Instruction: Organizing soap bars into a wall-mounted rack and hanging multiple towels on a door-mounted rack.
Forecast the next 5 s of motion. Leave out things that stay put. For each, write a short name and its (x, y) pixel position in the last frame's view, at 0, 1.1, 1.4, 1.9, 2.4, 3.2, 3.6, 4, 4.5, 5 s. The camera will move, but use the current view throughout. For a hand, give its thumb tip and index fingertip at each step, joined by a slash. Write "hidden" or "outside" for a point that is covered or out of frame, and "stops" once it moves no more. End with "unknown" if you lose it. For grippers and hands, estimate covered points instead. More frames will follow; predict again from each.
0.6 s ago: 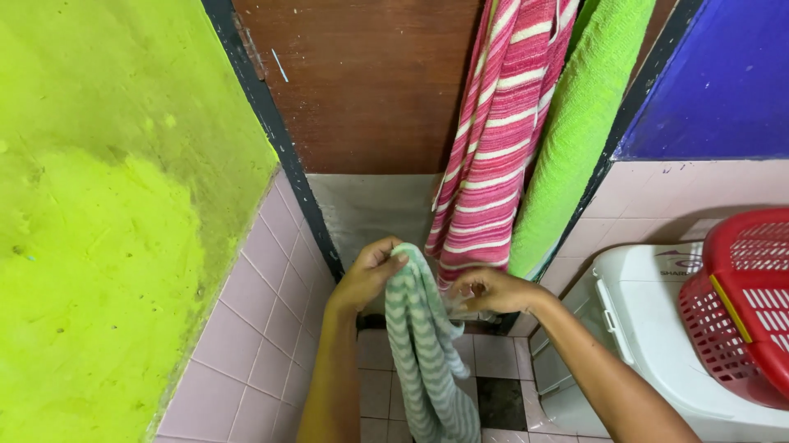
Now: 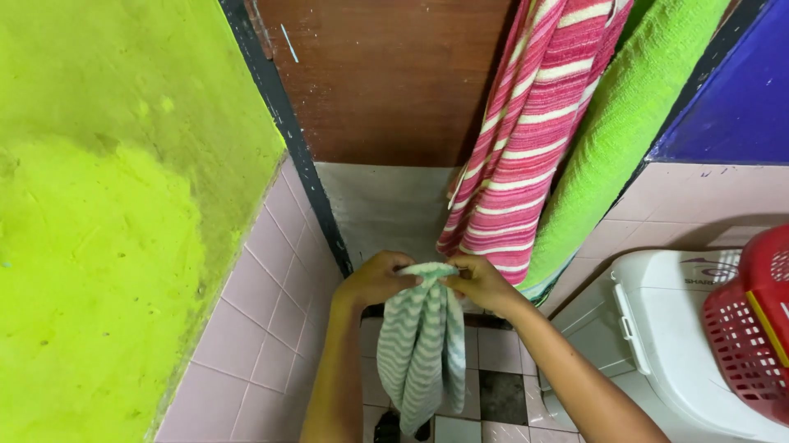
teal and white striped towel: (420, 345) (366, 79) outside (380, 20) (371, 47) (387, 59) (391, 84) (395, 69) (403, 75) (407, 83)
left hand: (425, 279)/(422, 281) outside outside outside outside outside outside (382, 76)/(374, 53) (393, 176)/(388, 160) (398, 209)/(393, 208)
right hand: (442, 279)/(436, 273) outside outside outside outside outside outside (411, 83)/(410, 78) (411, 171)/(411, 161) (418, 218)/(420, 204)

